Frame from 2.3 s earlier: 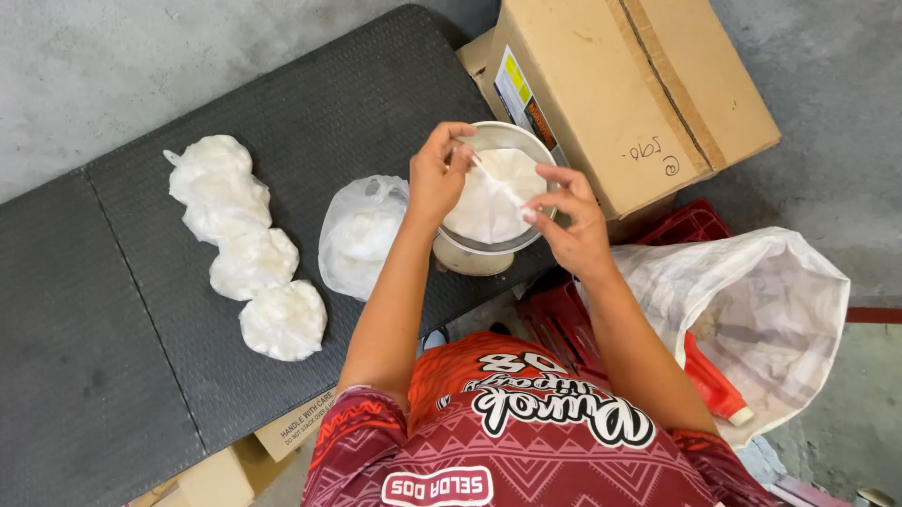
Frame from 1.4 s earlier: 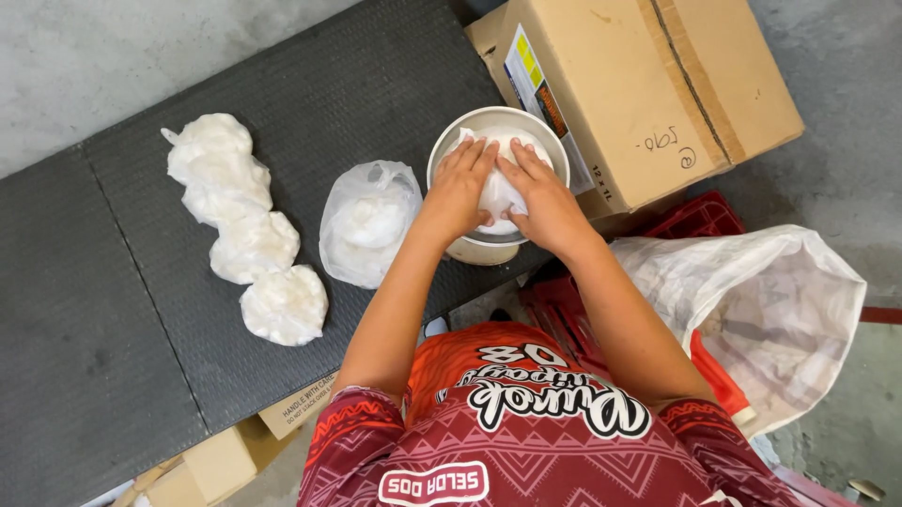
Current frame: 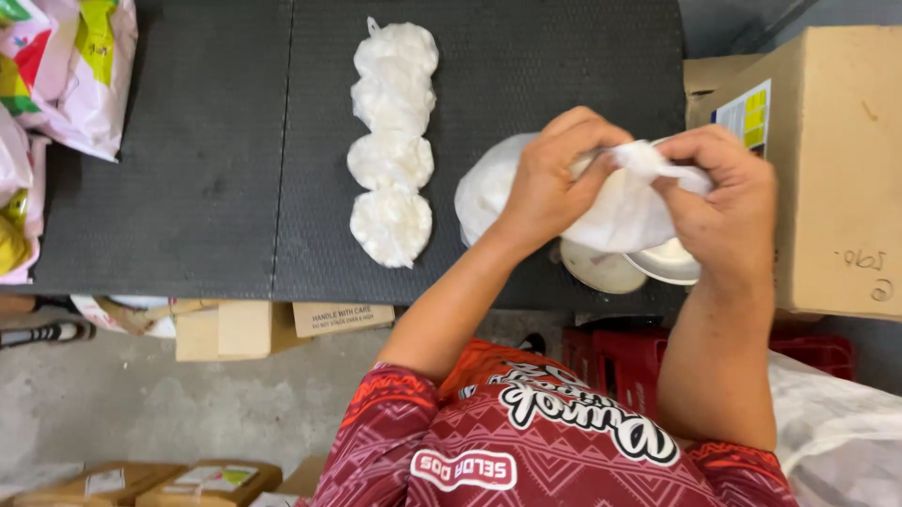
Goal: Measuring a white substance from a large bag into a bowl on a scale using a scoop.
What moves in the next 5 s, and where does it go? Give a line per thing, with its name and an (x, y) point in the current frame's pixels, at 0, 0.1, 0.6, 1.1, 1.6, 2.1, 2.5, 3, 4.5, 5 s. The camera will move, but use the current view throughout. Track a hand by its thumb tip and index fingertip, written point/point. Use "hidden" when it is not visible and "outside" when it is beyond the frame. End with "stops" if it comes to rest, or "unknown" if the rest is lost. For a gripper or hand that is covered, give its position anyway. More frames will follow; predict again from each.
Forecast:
knotted plastic bag of white substance: (623, 201) (566, 188) (483, 117) (467, 112) (451, 91) (470, 55) stops
thin translucent plastic bag: hidden hidden hidden hidden hidden hidden hidden (508, 103) (702, 325) (731, 336)
left hand: (621, 156)/(623, 144) (537, 114)/(541, 101) (420, 7)/outside (422, 11)/(421, 5) (414, 8)/outside outside (523, 133)/(541, 126) (476, 98)/(481, 101) (648, 298)/(650, 303) (686, 321)/(686, 317)
right hand: (659, 172)/(662, 158) (576, 129)/(577, 112) (449, 17)/(447, 3) (443, 18)/(439, 8) (445, 19)/(438, 8) outside (520, 153)/(525, 140) (527, 134)/(539, 113) (737, 367)/(747, 349) (797, 344)/(782, 340)

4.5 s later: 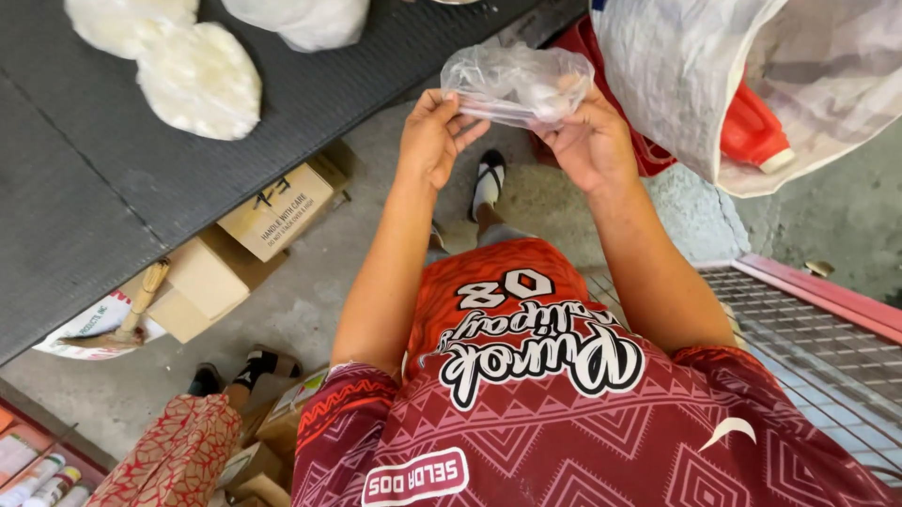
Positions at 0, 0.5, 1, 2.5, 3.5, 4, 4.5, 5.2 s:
thin translucent plastic bag: (516, 85) (565, 66) (466, 71) outside outside outside outside outside
left hand: (453, 91)/(457, 96) (495, 95)/(495, 88) (413, 68)/(419, 63) outside outside outside outside outside
right hand: (568, 112)/(567, 83) (616, 35)/(601, 41) (520, 55)/(512, 42) outside outside outside outside outside

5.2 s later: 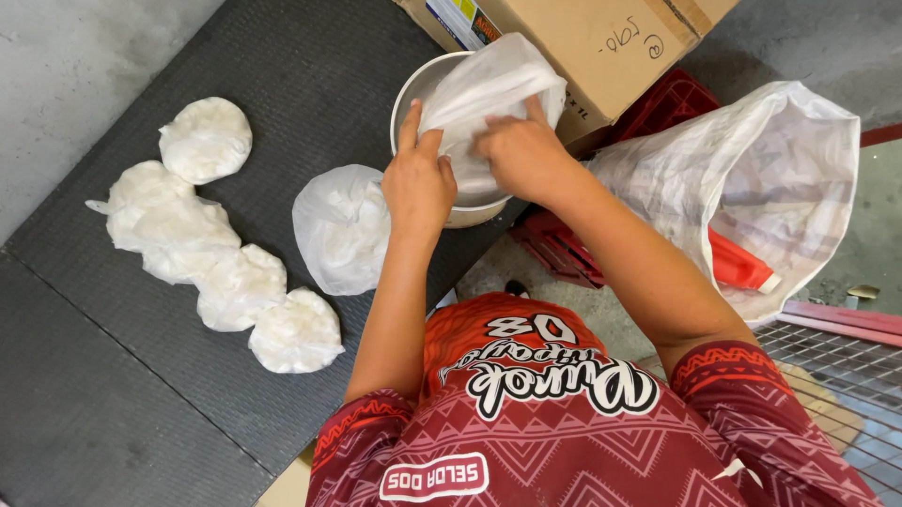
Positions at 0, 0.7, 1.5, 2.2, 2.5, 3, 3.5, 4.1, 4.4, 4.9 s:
thin translucent plastic bag: (489, 101) (490, 114) (467, 127) (382, 103) stops
red plastic scoop: (737, 263) (737, 263) (737, 263) (737, 263) (669, 237) (646, 234) (654, 173) (614, 201) (604, 203) (657, 237)
large white woven sack: (740, 194) (740, 194) (740, 194) (740, 194) (736, 195) (674, 214) (667, 199) (668, 195) (665, 191) (675, 202)
left hand: (444, 163)/(440, 140) (451, 184)/(449, 144) (424, 178)/(423, 144) (594, 213)/(615, 181) (644, 206)/(639, 169) (583, 249)/(566, 246) (570, 205)/(549, 220) (577, 204)/(550, 221) (582, 206)/(551, 221) (579, 198)/(553, 214)
right hand: (498, 154)/(470, 139) (477, 168)/(470, 109) (472, 190)/(466, 169) (611, 236)/(612, 214) (670, 245)/(672, 223) (650, 246)/(659, 236) (648, 185)/(649, 188) (615, 222)/(619, 209) (604, 223)/(612, 212) (668, 263)/(691, 255)

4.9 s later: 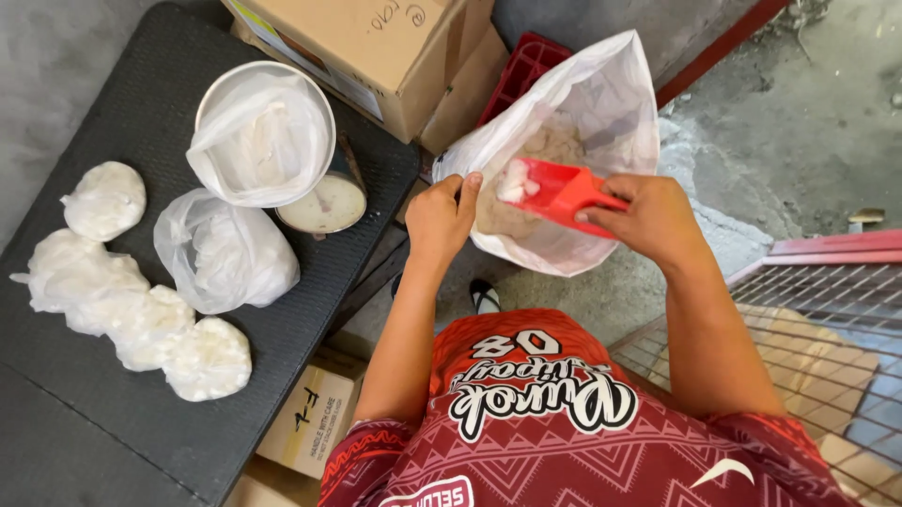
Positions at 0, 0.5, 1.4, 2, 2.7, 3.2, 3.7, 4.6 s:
thin translucent plastic bag: (262, 141) (262, 141) (300, 149) (328, 141) (341, 144) (300, 142) (224, 139) (224, 139)
red plastic scoop: (564, 193) (549, 187) (317, 158) (302, 146) (327, 173) (351, 166) (469, 142) (508, 208)
large white woven sack: (561, 155) (552, 185) (552, 185) (552, 185) (552, 185) (552, 185) (552, 185) (522, 164)
left hand: (476, 175)/(463, 196) (398, 174)/(387, 200) (292, 195)/(253, 169) (287, 196)/(260, 150) (286, 200)/(262, 158) (293, 198)/(254, 153) (402, 192)/(385, 144) (428, 238)/(433, 192)
right hand: (584, 216)/(606, 201) (591, 210)/(605, 196) (355, 165)/(373, 136) (356, 140)/(361, 147) (361, 183)/(363, 156) (396, 190)/(420, 170) (505, 172)/(528, 171) (522, 220)/(530, 211)

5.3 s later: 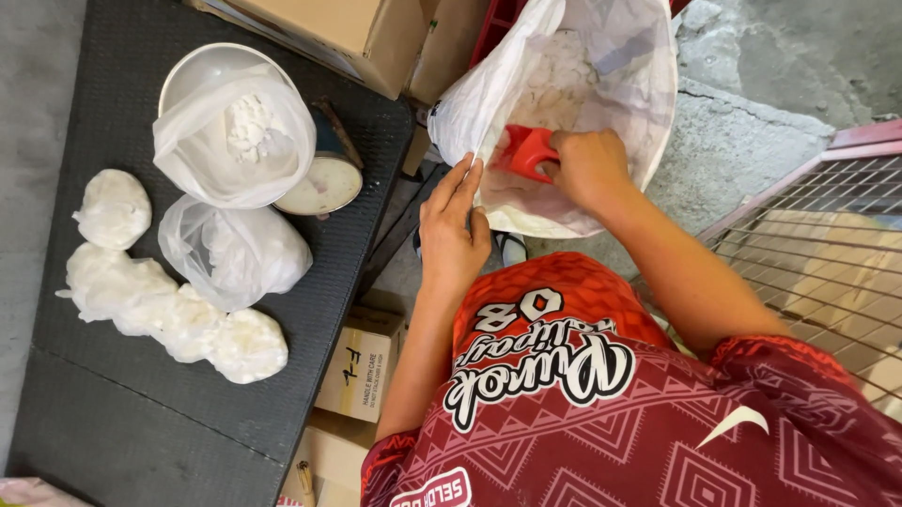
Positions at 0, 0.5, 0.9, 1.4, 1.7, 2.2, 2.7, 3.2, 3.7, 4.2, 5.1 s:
red plastic scoop: (530, 152) (531, 138) (522, 148) (560, 166) (576, 178) (379, 161) (196, 128) (158, 113) (207, 130) (262, 122) (431, 158)
large white woven sack: (561, 113) (559, 114) (552, 111) (565, 95) (568, 79) stops
left hand: (472, 212)/(477, 163) (474, 215)/(477, 167) (469, 213)/(472, 168) (471, 213)/(451, 158) (433, 203)/(402, 149) (240, 223)/(168, 190) (199, 201)/(141, 165) (206, 195)/(148, 163) (205, 202)/(131, 166) (209, 218)/(129, 187) (330, 214)/(294, 192)
right hand: (541, 169)/(551, 146) (539, 158)/(550, 144) (537, 164)/(546, 148) (588, 186)/(605, 160) (627, 198)/(644, 183) (420, 168)/(431, 152) (226, 135)/(230, 97) (194, 132)/(188, 114) (244, 146)/(253, 124) (312, 145)/(325, 139) (474, 183)/(491, 184)

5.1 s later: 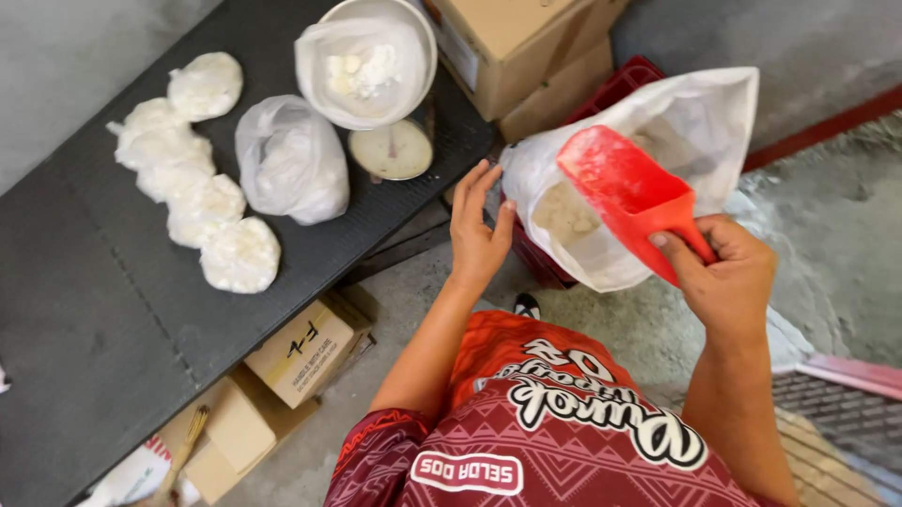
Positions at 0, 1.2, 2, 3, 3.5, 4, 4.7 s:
red plastic scoop: (634, 197) (516, 203) (560, 157) (569, 184) (564, 196) (581, 174) (612, 186)
large white woven sack: (634, 172) (634, 172) (634, 172) (615, 187) (620, 180) (620, 173) (614, 182)
left hand: (507, 202)/(494, 169) (431, 169)/(405, 150) (452, 200)/(415, 177) (519, 219)/(523, 194) (509, 206)/(521, 192) stops
right hand: (667, 232)/(680, 239) (520, 242)/(530, 230) (571, 233)/(571, 201) (577, 203)/(577, 202) (582, 220)/(584, 219) (592, 195)/(591, 193) (626, 185)/(629, 191)

